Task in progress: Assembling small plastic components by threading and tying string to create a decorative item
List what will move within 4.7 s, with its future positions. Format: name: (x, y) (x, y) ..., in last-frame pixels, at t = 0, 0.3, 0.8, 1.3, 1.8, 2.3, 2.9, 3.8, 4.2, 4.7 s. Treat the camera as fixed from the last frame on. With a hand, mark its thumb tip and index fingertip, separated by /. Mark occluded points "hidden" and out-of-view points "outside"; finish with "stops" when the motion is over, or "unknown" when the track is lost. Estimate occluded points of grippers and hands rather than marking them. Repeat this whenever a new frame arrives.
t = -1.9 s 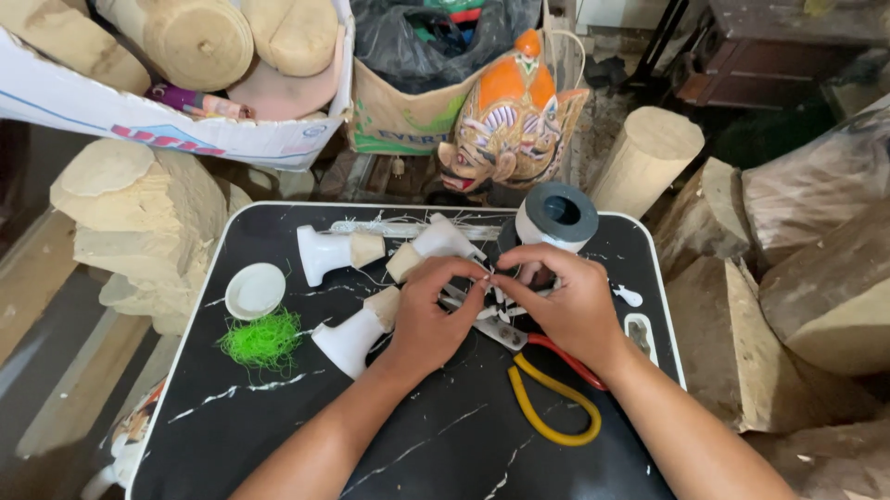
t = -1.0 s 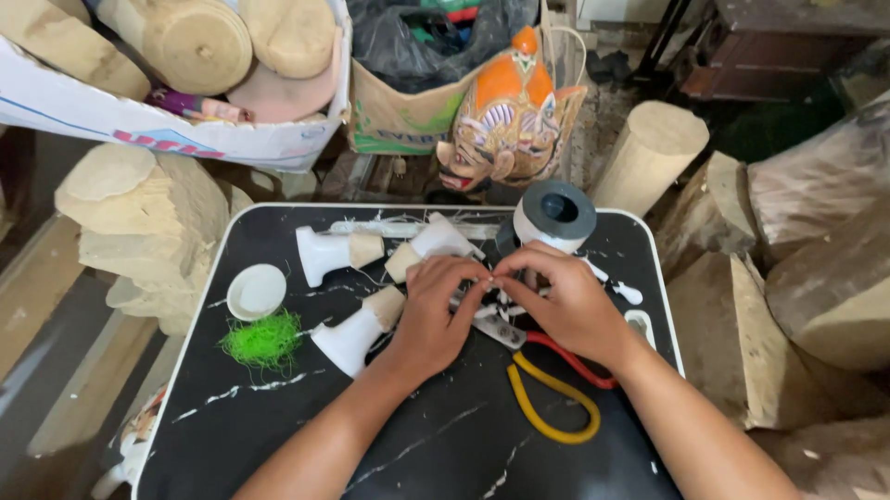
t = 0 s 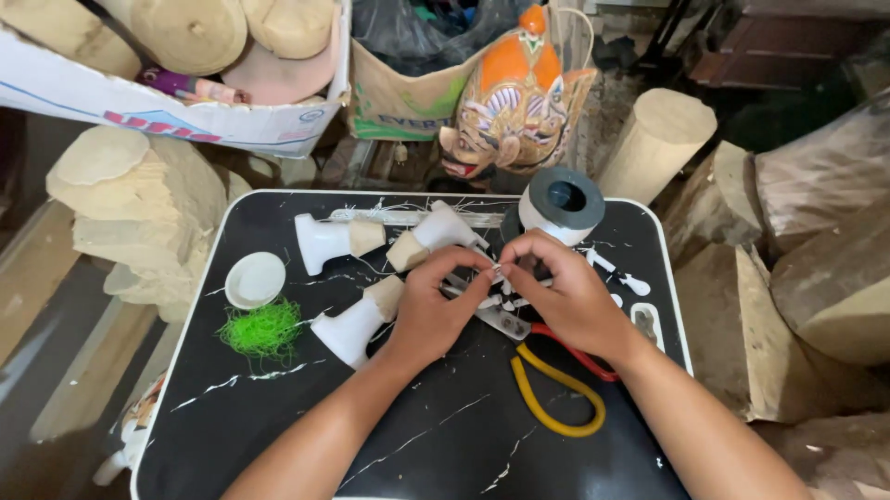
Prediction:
gray spool of white string: (562, 208) (562, 208) (612, 227) (624, 234) stops
right hand: (503, 271)/(496, 266) (496, 291)/(490, 262) (496, 276)/(490, 268) (494, 282)/(494, 274) (491, 274)/(495, 277) (501, 266)/(500, 270) (492, 281)/(492, 280) (497, 278)/(496, 282) (498, 286)/(496, 297) (511, 279)/(509, 282)

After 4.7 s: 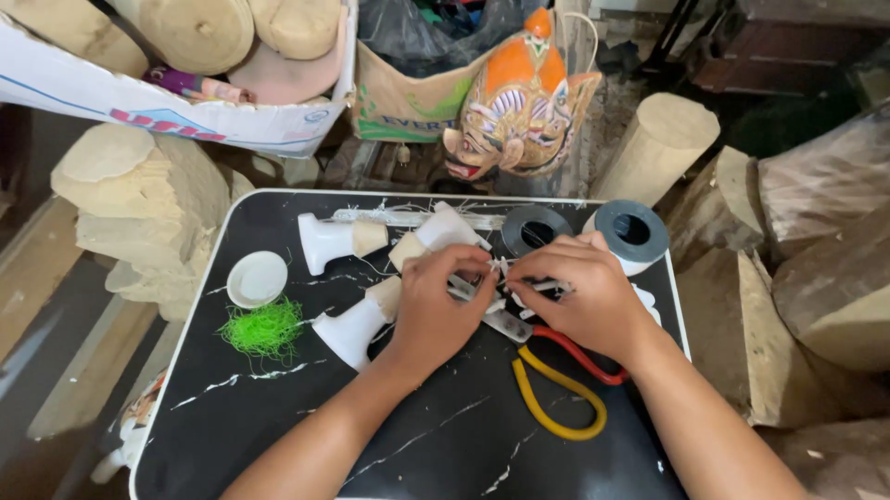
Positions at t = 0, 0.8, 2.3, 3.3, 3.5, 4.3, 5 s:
left hand: (495, 275)/(493, 261) (482, 275)/(481, 264) (477, 269)/(478, 261) (481, 265)/(476, 261) (487, 278)/(478, 262) (481, 271)/(485, 251) (482, 267)/(460, 249)
right hand: (513, 282)/(511, 284) (498, 271)/(493, 268) (498, 264)/(479, 244) (492, 266)/(489, 270) (492, 268)/(488, 272) (493, 266)/(493, 268) (499, 264)/(495, 266)

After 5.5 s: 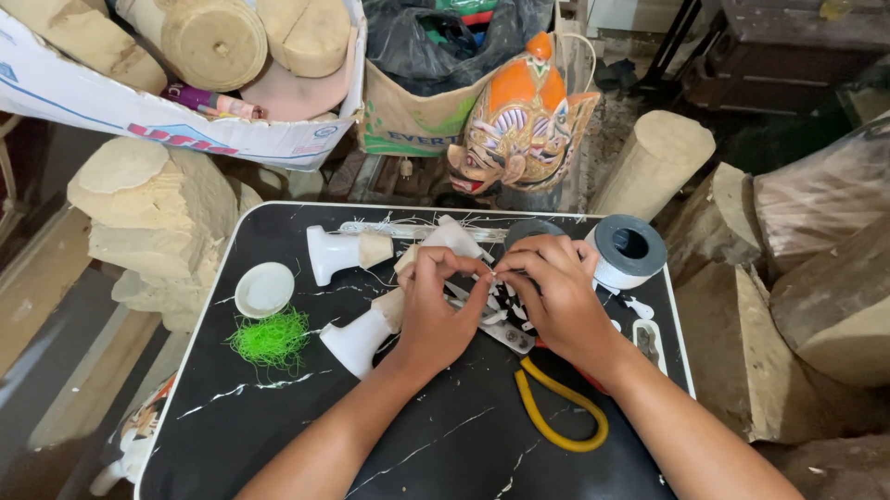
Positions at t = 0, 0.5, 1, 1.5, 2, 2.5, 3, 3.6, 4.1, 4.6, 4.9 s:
small white plastic component: (492, 276) (492, 274) (494, 277) (494, 273) (496, 273) (496, 272) (493, 271) (488, 274) (483, 274) (473, 267) (474, 270)
left hand: (485, 277)/(458, 268) (484, 275)/(463, 262) (488, 278)/(465, 260) (500, 283)/(500, 258) (492, 277)/(497, 268) (494, 274)/(497, 265) (497, 272)/(496, 264) (489, 271)/(487, 261) stops

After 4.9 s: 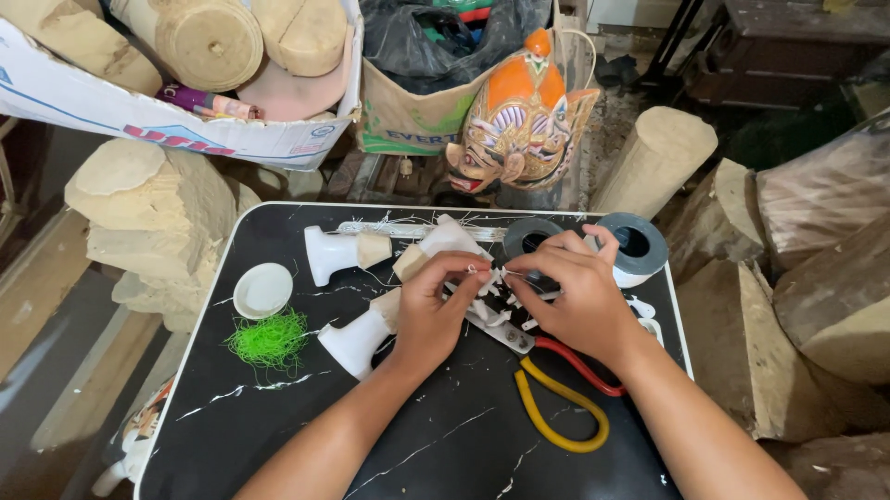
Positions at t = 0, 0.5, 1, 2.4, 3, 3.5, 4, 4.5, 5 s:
scissors with red and yellow handles: (535, 361) (535, 361) (535, 361) (535, 361) (535, 361) (535, 361) (537, 359) (560, 366) (587, 370)
small white plastic component: (473, 269) (482, 287) (469, 291) (467, 291) (464, 292) (458, 290) stops
thin white string: (501, 272) (499, 280) (504, 273) (502, 275) (504, 270) (519, 260) (536, 253) stops
left hand: (488, 271)/(488, 265) (507, 291)/(498, 260) (499, 282)/(495, 271) (485, 282)/(493, 275) (488, 277)/(492, 274) (481, 271)/(486, 269) stops
right hand: (512, 277)/(511, 269) (508, 279)/(505, 279) (520, 268)/(518, 267) (517, 267)/(513, 267) (522, 259)/(515, 261) (569, 276)/(549, 261) (546, 405)/(544, 336) (584, 403)/(565, 352) (580, 425)/(591, 367)

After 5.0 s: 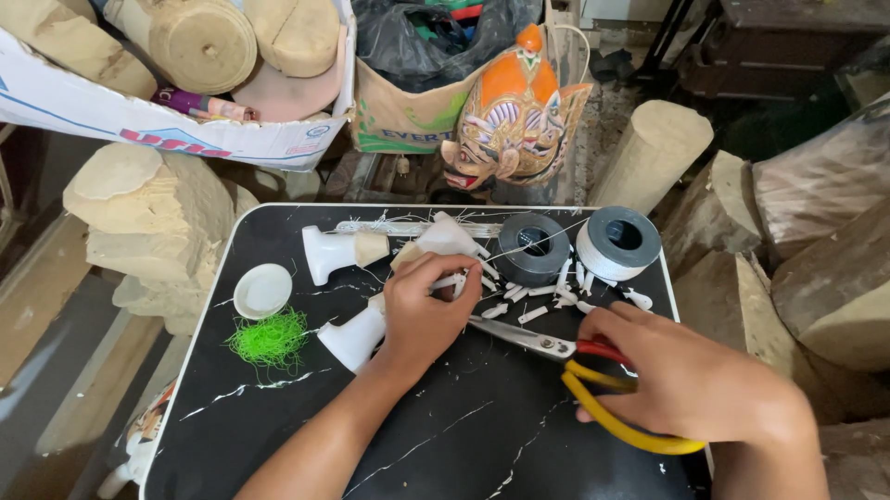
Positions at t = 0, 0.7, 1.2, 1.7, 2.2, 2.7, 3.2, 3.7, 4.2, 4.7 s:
scissors with red and yellow handles: (583, 361) (605, 336) (596, 320) (595, 302) stops
right hand: (578, 415)/(588, 358) (617, 365)/(589, 354) (613, 335)/(574, 328) (620, 317)/(579, 306) (610, 307)/(571, 320) (618, 308)/(576, 315) (612, 301)/(583, 323) (608, 306)/(584, 325) (613, 303)/(574, 317) (613, 301)/(580, 323)

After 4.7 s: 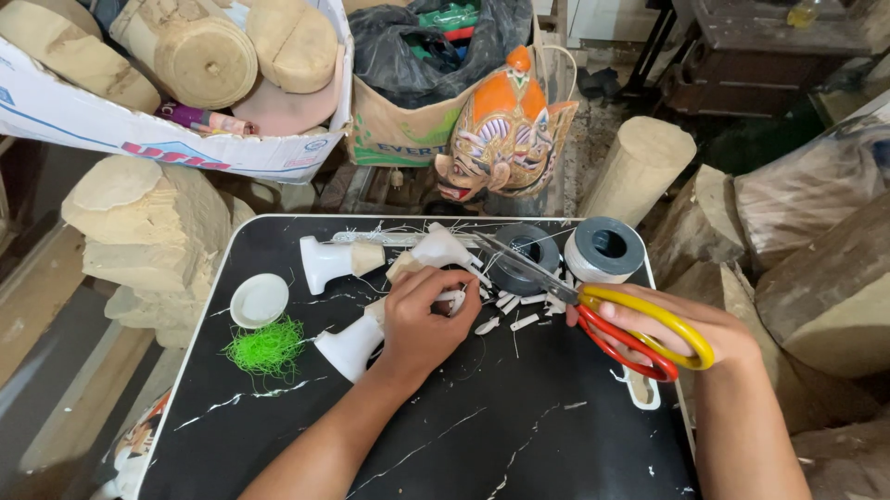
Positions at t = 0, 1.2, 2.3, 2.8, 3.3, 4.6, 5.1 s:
scissors with red and yellow handles: (584, 301) (586, 299) (587, 302) (577, 308) (579, 361) (543, 402) (545, 399)
small white plastic component: (452, 297) (451, 298) (448, 297) (409, 292) (403, 285) (471, 312) (473, 309)
left hand: (472, 279)/(473, 282) (470, 279)/(471, 282) (469, 275)/(468, 283) (430, 270)/(434, 271) (424, 267)/(428, 271) (501, 305)/(498, 305) (501, 299)/(500, 295)
right hand: (601, 305)/(570, 328) (607, 306)/(575, 329) (591, 305)/(615, 338) (578, 331)/(573, 328) (609, 378)/(561, 350) (562, 376)/(536, 390) (510, 313)/(509, 293)

